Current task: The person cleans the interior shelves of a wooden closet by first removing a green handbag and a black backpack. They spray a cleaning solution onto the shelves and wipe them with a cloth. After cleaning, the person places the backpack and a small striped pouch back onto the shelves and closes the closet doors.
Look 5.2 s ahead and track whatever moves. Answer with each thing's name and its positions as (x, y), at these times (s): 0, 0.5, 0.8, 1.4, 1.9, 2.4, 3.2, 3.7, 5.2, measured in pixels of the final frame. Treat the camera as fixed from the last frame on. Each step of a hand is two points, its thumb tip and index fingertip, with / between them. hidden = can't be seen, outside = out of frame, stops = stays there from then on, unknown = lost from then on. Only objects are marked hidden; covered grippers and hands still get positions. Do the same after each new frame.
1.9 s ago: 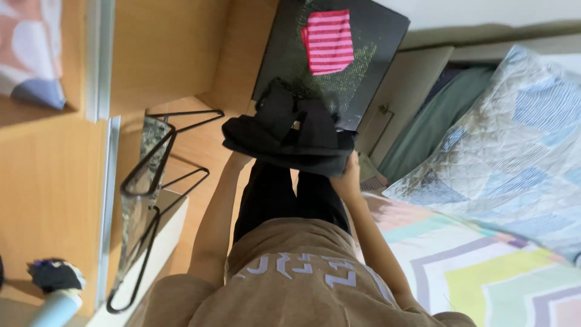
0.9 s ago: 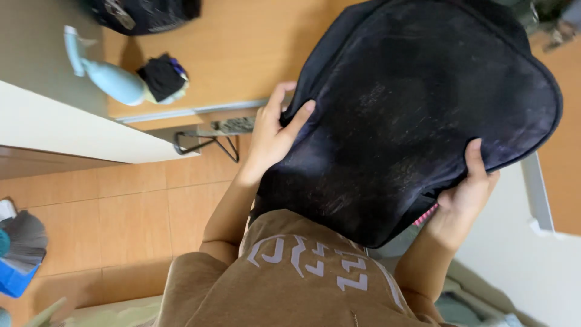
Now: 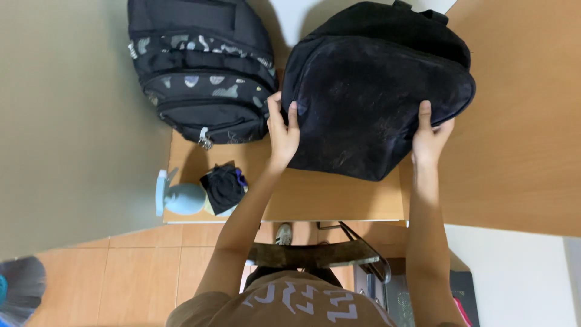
plain black backpack: (372, 95) (346, 63) (340, 62) (326, 61) stops
light blue spray bottle: (182, 197) (182, 197) (182, 197) (182, 197) (182, 197) (182, 197) (191, 136) (332, 140) (296, 155)
black and pale yellow cleaning cloth: (223, 188) (223, 188) (223, 188) (223, 188) (223, 188) (200, 139) (366, 149) (373, 157) (390, 292)
pink striped pouch: (461, 312) (461, 312) (461, 312) (461, 312) (461, 312) (461, 312) (461, 312) (461, 312) (417, 271)
left hand: (293, 102)/(285, 94) (303, 68)/(285, 55) (303, 54)/(283, 38) (298, 94)/(282, 71) (225, 150)/(213, 132) (164, 152)/(125, 155) (211, 135)/(167, 133) (344, 152)/(328, 124) (394, 287)/(397, 285)
right hand: (426, 103)/(442, 92) (396, 44)/(395, 43) (392, 34)/(388, 30) (351, 86)/(369, 75) (250, 139)/(255, 125) (193, 157)/(185, 139) (355, 159)/(361, 143) (370, 169)/(371, 155) (421, 284)/(439, 304)

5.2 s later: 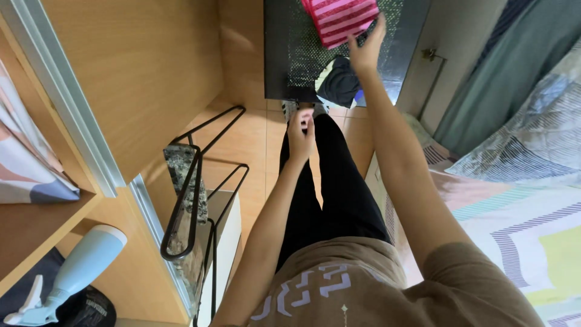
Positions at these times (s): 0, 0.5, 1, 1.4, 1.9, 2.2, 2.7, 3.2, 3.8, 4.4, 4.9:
light blue spray bottle: (82, 268) (82, 268) (82, 268) (82, 268) (82, 268) (82, 268) (82, 268) (82, 268) (56, 253) outside (202, 224)
pink striped pouch: (343, 16) (332, 37) (283, 131) (257, 178) (128, 288) (114, 309) (93, 322) outside outside stops
left hand: (312, 117)/(311, 111) (299, 98)/(299, 93) (240, 159)/(251, 133) (213, 227)/(212, 202) outside/(92, 308) (126, 313)/(111, 315) (117, 288)/(97, 301) (114, 294)/(93, 309) (74, 250)/(31, 251) (7, 313)/outside (201, 211)/(201, 198)
right hand: (348, 34)/(383, 11) (336, 41)/(336, 38) (300, 161)/(302, 129) (256, 221)/(247, 201) (104, 304)/(99, 297) (112, 311)/(110, 306) (122, 303)/(125, 299) (128, 301)/(133, 296) (93, 262)/(93, 253) (105, 264)/(100, 253) (274, 164)/(276, 156)

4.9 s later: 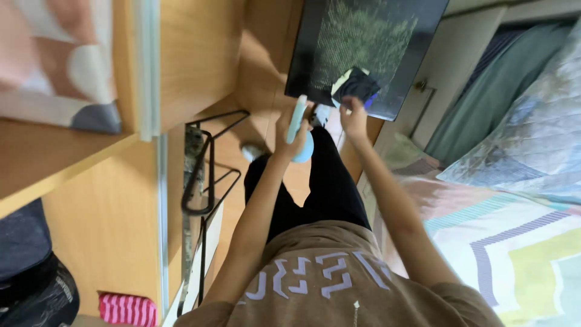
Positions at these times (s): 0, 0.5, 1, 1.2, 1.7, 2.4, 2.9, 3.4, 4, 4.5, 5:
light blue spray bottle: (300, 134) (287, 120) (292, 133) (300, 132) (293, 131) (289, 129) (287, 124) (287, 123) (276, 122) (266, 123) (271, 126)
black and pale yellow cleaning cloth: (356, 87) (351, 81) (364, 110) (377, 126) (379, 87) (358, 78) (299, 73) (316, 53) (335, 0) (302, 24) (378, 24)
left hand: (304, 119)/(305, 106) (304, 108)/(305, 93) (317, 124)/(322, 108) (334, 121)/(335, 108) (322, 129)/(330, 112) (309, 121)/(315, 110) (303, 114)/(305, 99) (304, 110)/(303, 96) (296, 114)/(296, 95) (283, 116)/(285, 99) (288, 121)/(288, 103)
right hand: (343, 103)/(345, 96) (349, 99)/(357, 75) (356, 119)/(360, 100) (375, 127)/(390, 115) (381, 95)/(391, 76) (364, 93)/(357, 78) (304, 89)/(294, 70) (331, 72)/(314, 49) (329, 1)/outside (298, 38)/(283, 16) (367, 36)/(375, 7)

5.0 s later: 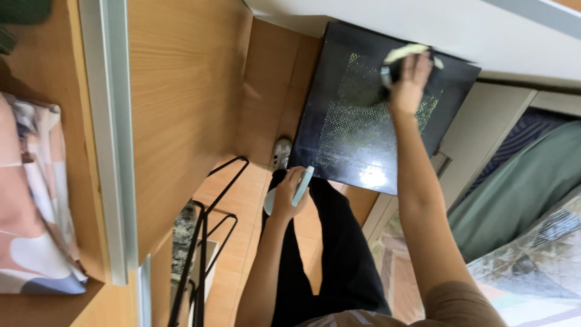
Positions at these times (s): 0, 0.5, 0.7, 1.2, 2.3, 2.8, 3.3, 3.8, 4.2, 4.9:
light blue spray bottle: (286, 195) (288, 199) (289, 198) (286, 199) (280, 192) (295, 189) (291, 197) (273, 193) (248, 190) (268, 177)
black and pale yellow cleaning cloth: (409, 67) (371, 55) (417, 63) (358, 127) (327, 80) (394, 137) (379, 124) (337, 102) (282, 88) (390, 105)
left hand: (305, 186)/(305, 169) (299, 188)/(302, 172) (300, 187)/(303, 170) (302, 187)/(305, 173) (294, 179)/(296, 166) (299, 179)/(302, 164) (299, 187)/(301, 171) (300, 189)/(300, 171) (282, 186)/(281, 168) (289, 170)/(288, 152)
right hand: (398, 79)/(404, 50) (363, 73)/(362, 43) (412, 77)/(413, 44) (355, 135)/(353, 116) (320, 88)/(318, 69) (386, 140)/(390, 125) (362, 127)/(379, 109) (329, 113)/(328, 96) (276, 103)/(265, 84) (375, 110)/(389, 92)

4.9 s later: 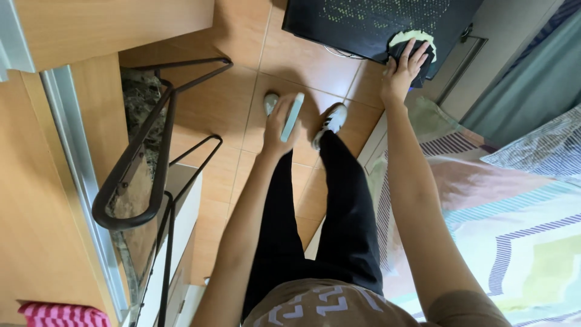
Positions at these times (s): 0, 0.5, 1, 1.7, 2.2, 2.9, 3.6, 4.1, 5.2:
light blue spray bottle: (287, 121) outside outside outside outside outside (360, 55) (373, 75) (393, 91)
black and pale yellow cleaning cloth: (410, 55) (408, 48) (416, 34) (435, 32) outside (462, 4) (452, 42) (449, 53) (416, 61)
small black table with green-speckled top: (381, 20) (381, 20) (381, 20) outside outside outside stops
left hand: (294, 117)/(297, 95) outside outside (297, 35)/outside (322, 16)/outside (370, 27)/outside (374, 53)/(370, 28) (383, 75)/(377, 49) (385, 99)/(382, 76)
right hand: (393, 58)/(413, 38) (385, 56)/(405, 30) (399, 33)/(417, 12) (429, 22)/(437, 18) outside (427, 19)/outside (425, 64)/(439, 33) (424, 72)/(436, 42) unknown

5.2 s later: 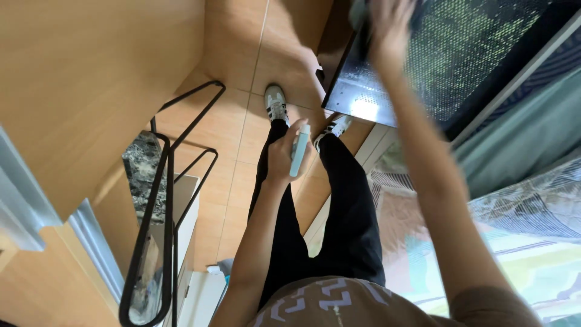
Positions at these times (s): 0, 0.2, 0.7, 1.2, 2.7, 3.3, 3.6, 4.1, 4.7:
light blue spray bottle: (296, 152) (294, 157) (293, 167) (298, 162) (302, 159) (331, 131) (388, 78) (402, 92) (402, 92)
black and pale yellow cleaning cloth: (345, 97) (340, 98) (356, 13) (434, 102) hidden (421, 89) (421, 82) (438, 108) (429, 169)
left hand: (309, 141)/(304, 119) (309, 146)/(305, 123) (307, 155)/(301, 130) (309, 148)/(304, 125) (313, 146)/(309, 126) (347, 121)/(344, 99) (403, 77)/(406, 48) (396, 105)/(406, 56) (349, 122)/(353, 108)

